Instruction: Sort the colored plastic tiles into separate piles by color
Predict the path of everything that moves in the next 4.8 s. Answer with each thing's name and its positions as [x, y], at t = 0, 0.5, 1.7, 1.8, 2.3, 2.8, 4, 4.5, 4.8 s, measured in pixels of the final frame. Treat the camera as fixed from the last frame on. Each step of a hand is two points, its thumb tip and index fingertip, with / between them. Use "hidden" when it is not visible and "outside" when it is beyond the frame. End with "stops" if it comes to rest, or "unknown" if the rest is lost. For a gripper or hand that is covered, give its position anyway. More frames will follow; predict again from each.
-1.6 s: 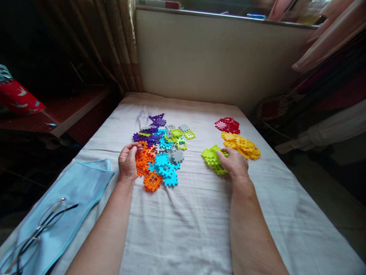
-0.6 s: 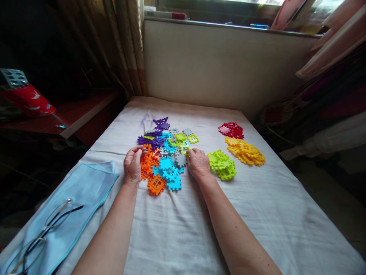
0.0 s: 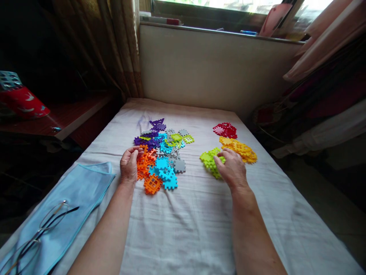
lime green frame tile: [172, 142] [172, 142] [169, 144] [176, 148] [222, 144] [218, 155] hidden hidden hidden
right hand: [215, 157]/[215, 157] [217, 162]/[218, 162] [170, 147]/[171, 148] [172, 147]/[172, 148] [226, 143]/[225, 141] [224, 152]/[223, 152] [199, 147]/[196, 148] [177, 141]/[176, 138] [177, 141]/[176, 141]

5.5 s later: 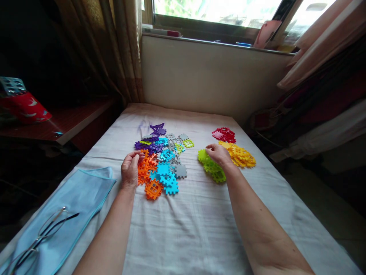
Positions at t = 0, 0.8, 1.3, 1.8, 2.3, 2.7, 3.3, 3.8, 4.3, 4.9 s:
lime green lattice tile: [188, 144] [187, 143] [188, 144] [207, 147] [208, 152] hidden hidden hidden hidden hidden
lime green open tile: [180, 147] [180, 147] [180, 147] [180, 147] [180, 147] [180, 147] [177, 147] [196, 147] [199, 150] [199, 150]
left hand: [140, 155]/[139, 153] [139, 155]/[139, 153] [139, 155]/[139, 153] [140, 155]/[139, 153] [139, 155]/[139, 153] [139, 155]/[139, 153] [139, 155]/[139, 154] [139, 155]/[139, 153] [139, 156]/[139, 154] [161, 174]/[162, 165]
right hand: [207, 150]/[206, 149] [187, 148]/[190, 145] [188, 148]/[192, 149] [213, 144]/[213, 150] [216, 149]/[216, 152] [194, 148]/[193, 146] [178, 151]/[179, 147] [197, 151]/[198, 148] [194, 170]/[190, 168] [203, 181]/[196, 177]

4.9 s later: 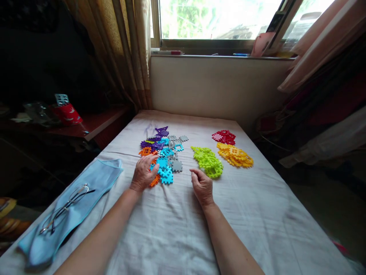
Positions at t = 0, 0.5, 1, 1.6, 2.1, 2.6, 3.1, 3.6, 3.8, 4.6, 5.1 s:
bunch of blue and orange tiles: [160, 173] [154, 166] [147, 168] [146, 173] [146, 172] stops
bunch of purple tiles: [162, 131] [162, 131] [162, 131] [162, 131] [162, 131] [162, 131] [164, 129] [168, 137] [167, 137] [162, 137] [162, 137]
left hand: [159, 166]/[160, 158] [164, 174]/[168, 167] [154, 176]/[155, 167] [151, 181]/[143, 165] [147, 177]/[147, 164] [163, 140]/[162, 135] [170, 132]/[166, 128] [171, 139]/[169, 138] [174, 136]/[169, 137] [182, 148]/[179, 150] [186, 140]/[183, 137]

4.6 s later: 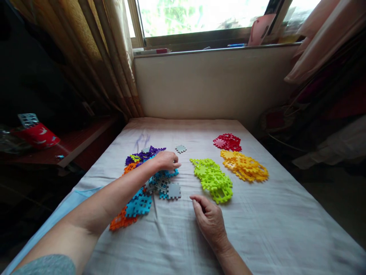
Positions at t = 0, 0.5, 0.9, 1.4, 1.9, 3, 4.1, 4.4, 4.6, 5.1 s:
pile of lime green tiles: [213, 180] [213, 180] [213, 180] [213, 180] [202, 165] [196, 140] stops
solid gray tile: [174, 190] [174, 190] [174, 190] [181, 190] [179, 193] [179, 192] [181, 198] [184, 211] [182, 212] [193, 197]
solid gray tile: [181, 148] [181, 147] [181, 153] [170, 161] [170, 161] [170, 161] hidden hidden hidden hidden
left hand: [179, 164]/[176, 166] [184, 152]/[180, 148] [183, 157]/[182, 150] [178, 197]/[184, 185] [177, 199]/[181, 187] [179, 200]/[182, 187] [181, 206]/[182, 188] [184, 218]/[181, 195] [184, 218]/[177, 192] [177, 218]/[174, 196]
right hand: [195, 201]/[189, 199] [196, 200]/[189, 199] [196, 200]/[189, 198] [207, 197]/[209, 185] [197, 173]/[207, 161] [181, 150]/[182, 141] [199, 196]/[194, 191] [187, 209]/[186, 196] [186, 218]/[183, 205] [196, 203]/[196, 195]

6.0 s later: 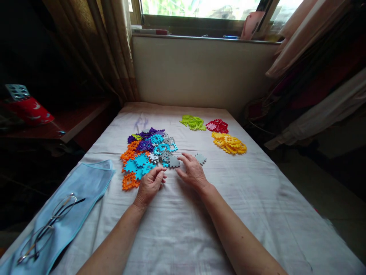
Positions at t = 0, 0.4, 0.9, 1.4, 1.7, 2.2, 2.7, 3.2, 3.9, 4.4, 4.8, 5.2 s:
solid gray tile: [174, 161] [174, 163] [196, 152] [200, 155] [200, 155] [200, 154] hidden hidden hidden hidden hidden hidden
gray window tile: [166, 157] [166, 157] [166, 157] [166, 157] [166, 157] [167, 156] [189, 151] [204, 154] stops
gray open tile: hidden hidden [154, 157] [154, 157] [154, 157] [154, 157] [154, 157] [154, 157] [155, 160] [156, 158] [180, 159] [201, 161]
left hand: [165, 172]/[167, 171] [166, 173]/[167, 171] [166, 173]/[168, 172] [165, 174]/[167, 172] [165, 172]/[167, 172] [164, 169]/[167, 172] [165, 170]/[167, 173] [165, 171]/[167, 173] [159, 165]/[159, 162] [159, 160]/[158, 157] [173, 162]/[174, 159] [197, 164]/[197, 159]
right hand: [178, 169]/[177, 159] [175, 169]/[173, 159] [196, 157]/[198, 151] [202, 158]/[203, 154] [191, 160]/[190, 154] [164, 171]/[164, 162] [192, 154]/[189, 149] [208, 154]/[208, 149] [220, 152]/[217, 151] [217, 152]/[214, 151] stops

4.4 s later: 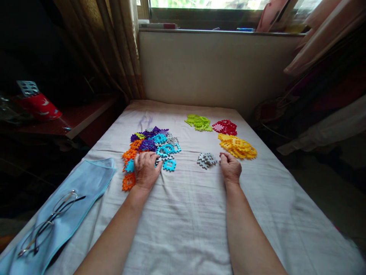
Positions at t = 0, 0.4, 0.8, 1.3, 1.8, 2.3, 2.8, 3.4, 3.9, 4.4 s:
gray open tile: [158, 160] [183, 163] [205, 166] stops
solid gray tile: hidden hidden [155, 157] [155, 157] [156, 158] [159, 162] [195, 162] [199, 165] stops
left hand: [160, 161]/[160, 158] [175, 165]/[176, 161] [200, 167]/[201, 162] [177, 164]/[178, 157] [160, 162]/[154, 152] [161, 166]/[156, 162] [196, 170]/[192, 158] [167, 155]/[169, 151] [157, 158]/[156, 155] [130, 150]/[131, 150]
right hand: [223, 155]/[220, 154] [223, 154]/[219, 153] [223, 154]/[218, 152] [222, 154]/[218, 153] [221, 154]/[218, 153] [221, 154]/[217, 153] [221, 154]/[217, 153] [221, 154]/[217, 153] [222, 153]/[218, 151] [172, 158]/[168, 155]

